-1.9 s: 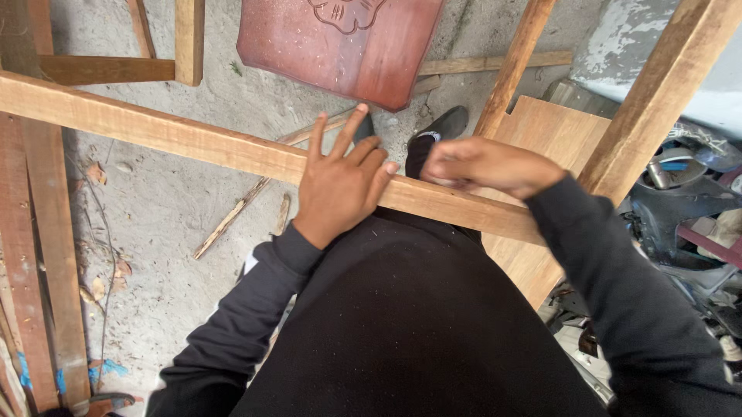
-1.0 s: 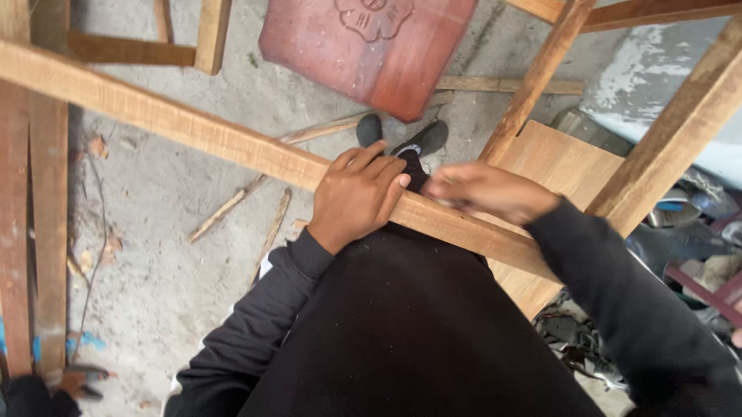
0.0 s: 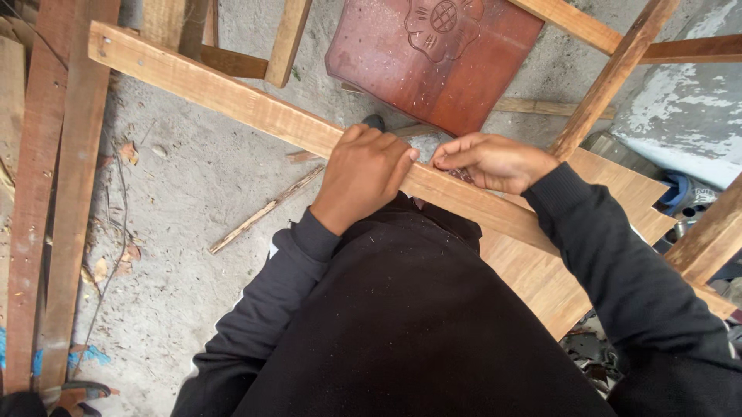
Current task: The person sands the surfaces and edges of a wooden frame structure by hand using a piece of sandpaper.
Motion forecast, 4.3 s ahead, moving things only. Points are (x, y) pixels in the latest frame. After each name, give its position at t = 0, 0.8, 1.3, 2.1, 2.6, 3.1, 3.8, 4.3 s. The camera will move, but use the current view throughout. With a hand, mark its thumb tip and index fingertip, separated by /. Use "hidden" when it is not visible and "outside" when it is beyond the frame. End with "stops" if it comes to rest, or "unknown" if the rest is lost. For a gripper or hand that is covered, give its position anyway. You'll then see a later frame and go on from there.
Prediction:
small folded piece of sandpaper: (458, 174) (426, 161) (397, 145) (287, 102) (359, 128) (265, 93) (232, 70) (245, 80)
left hand: (414, 152)/(398, 161) (406, 146)/(402, 125) (204, 90)/(228, 81) outside outside outside (135, 2)/outside outside
right hand: (438, 157)/(428, 168) (415, 139)/(414, 154) (402, 138)/(396, 155) (276, 87)/(276, 108) (369, 117)/(365, 142) (293, 96)/(288, 114) (247, 68)/(244, 84) (247, 77)/(245, 82)

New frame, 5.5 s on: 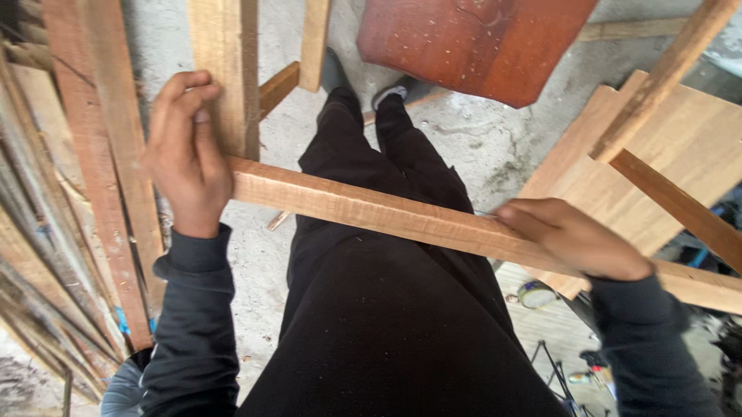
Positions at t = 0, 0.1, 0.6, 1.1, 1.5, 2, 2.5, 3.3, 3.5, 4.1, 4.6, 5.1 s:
small folded piece of sandpaper: (489, 215) (428, 203) (523, 223) (336, 173) (392, 191) (495, 214) (569, 232) (677, 257) (640, 245) (622, 240) (680, 252) (538, 218)
left hand: (193, 108)/(214, 96) (194, 109)/(212, 92) (194, 103)/(214, 93) (194, 113)/(204, 93) (198, 116)/(202, 94) (196, 112)/(217, 97) (478, 215)/(442, 214) (436, 187)/(404, 219) (447, 185)/(412, 211) (443, 186)/(413, 215) (466, 187)/(424, 209) (316, 229)/(312, 201)
right hand: (502, 214)/(495, 228) (439, 203)/(433, 220) (530, 221)/(524, 230) (313, 162)/(319, 180) (351, 172)/(359, 189) (464, 199)/(466, 205) (536, 224)/(532, 242) (704, 259)/(674, 264) (667, 248)/(638, 253) (648, 246)/(620, 252) (691, 258)/(670, 261) (384, 181)/(387, 184)

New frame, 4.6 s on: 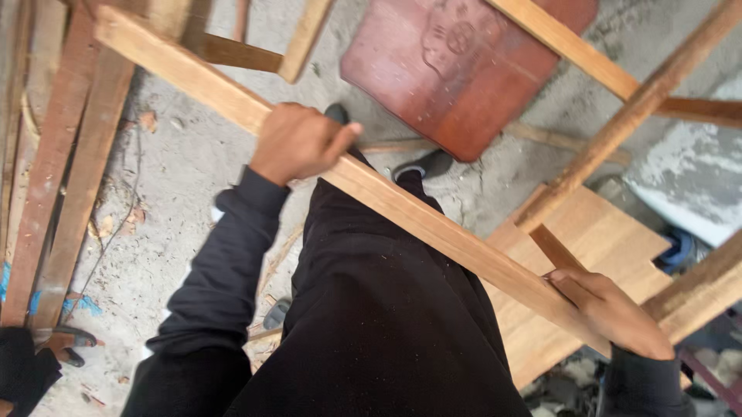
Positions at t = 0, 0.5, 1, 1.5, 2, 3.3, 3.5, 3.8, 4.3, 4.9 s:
small folded piece of sandpaper: (550, 278) (425, 195) (280, 98) hidden hidden hidden outside outside outside outside
left hand: (359, 127)/(323, 150) (202, 99)/(208, 72) (108, 42)/(119, 19) outside outside outside outside outside outside outside
right hand: (556, 281)/(542, 289) (290, 100)/(296, 115) (271, 95)/(289, 104) (183, 29)/(199, 43) (207, 26)/(212, 42) outside/(207, 3) outside outside outside outside

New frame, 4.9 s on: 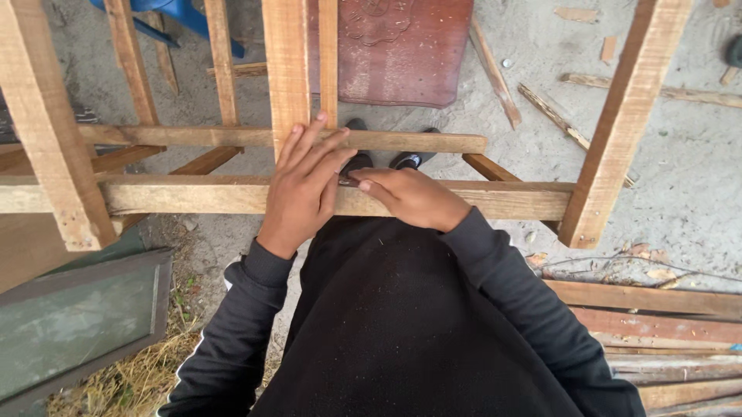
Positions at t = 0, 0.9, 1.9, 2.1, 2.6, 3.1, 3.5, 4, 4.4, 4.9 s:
small folded piece of sandpaper: (350, 181) (374, 182) (483, 177) (488, 177) (470, 179) (489, 179) (386, 180) (355, 177) (370, 173) (433, 174)
left hand: (333, 168)/(349, 150) (316, 152)/(326, 124) (367, 168)/(374, 149) (413, 193)/(406, 171) (418, 173)/(408, 178) (408, 195)/(403, 183) (323, 182)/(319, 148) (311, 165)/(300, 120) (307, 159)/(298, 114) (308, 158)/(300, 115)
right hand: (369, 188)/(358, 178) (377, 189)/(361, 170) (478, 172)/(470, 181) (510, 181)/(506, 188) (480, 177)/(481, 192) (488, 182)/(477, 177) (394, 183)/(388, 181) (367, 180)/(363, 178) (370, 178)/(360, 173) (439, 175)/(435, 179)

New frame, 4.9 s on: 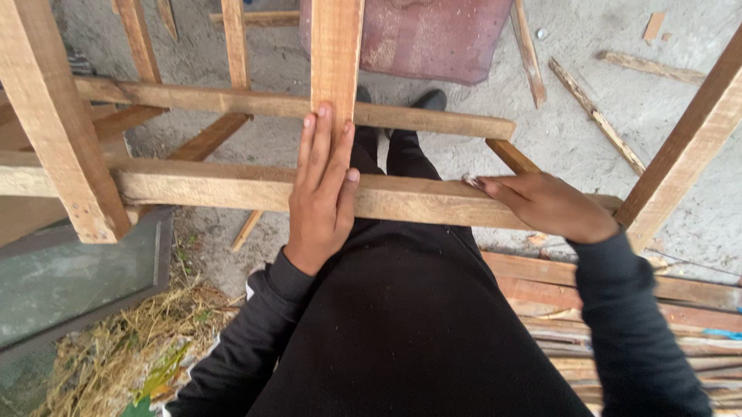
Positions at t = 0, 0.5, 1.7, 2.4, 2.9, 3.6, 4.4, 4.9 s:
small folded piece of sandpaper: (474, 182) (516, 186) (534, 185) (450, 187) (418, 185) (370, 180) (553, 197) (519, 193)
left hand: (351, 167)/(348, 121) (413, 209)/(424, 171) (483, 190)/(457, 195) (381, 203)/(385, 183) (372, 197)/(380, 180) (342, 198)/(364, 180) (472, 205)/(457, 195) (455, 225)/(459, 198)
right hand: (484, 187)/(474, 184) (519, 186)/(511, 189) (532, 199)/(523, 191) (465, 198)/(445, 184) (434, 196)/(422, 182) (377, 186)/(366, 178) (561, 199)/(556, 201) (542, 205)/(528, 196)

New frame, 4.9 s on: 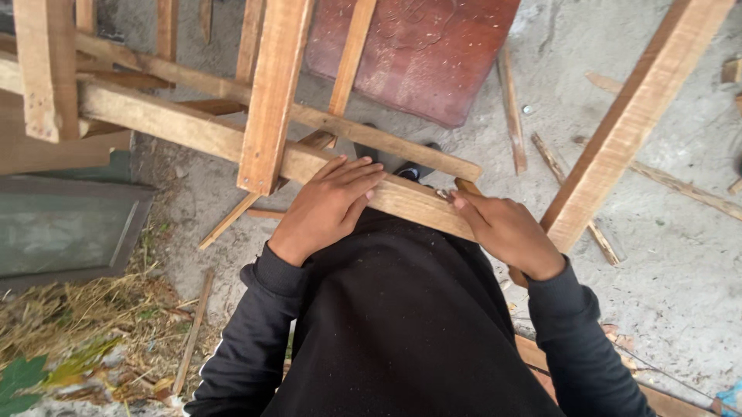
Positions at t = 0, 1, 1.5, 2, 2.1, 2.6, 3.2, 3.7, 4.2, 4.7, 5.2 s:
small folded piece of sandpaper: (446, 195) (345, 157) (350, 153) (460, 194) (448, 191) (423, 181) (473, 195) (307, 147) (278, 122) (243, 91) (198, 52)
left hand: (372, 197)/(382, 174) (281, 131)/(298, 105) (284, 132)/(300, 109) (349, 160)/(357, 141) (372, 164)/(369, 153) (377, 155)/(361, 166) (374, 158)/(363, 165) (280, 133)/(291, 105) (248, 130)/(258, 92) (207, 120)/(214, 114) (101, 82)/(117, 72)
right hand: (462, 205)/(457, 203) (344, 160)/(345, 151) (338, 156)/(337, 154) (465, 192)/(466, 211) (449, 192)/(447, 203) (446, 184)/(440, 188) (464, 196)/(466, 203) (315, 154)/(316, 159) (317, 152)/(325, 163) (309, 142)/(312, 150) (198, 63)/(219, 63)

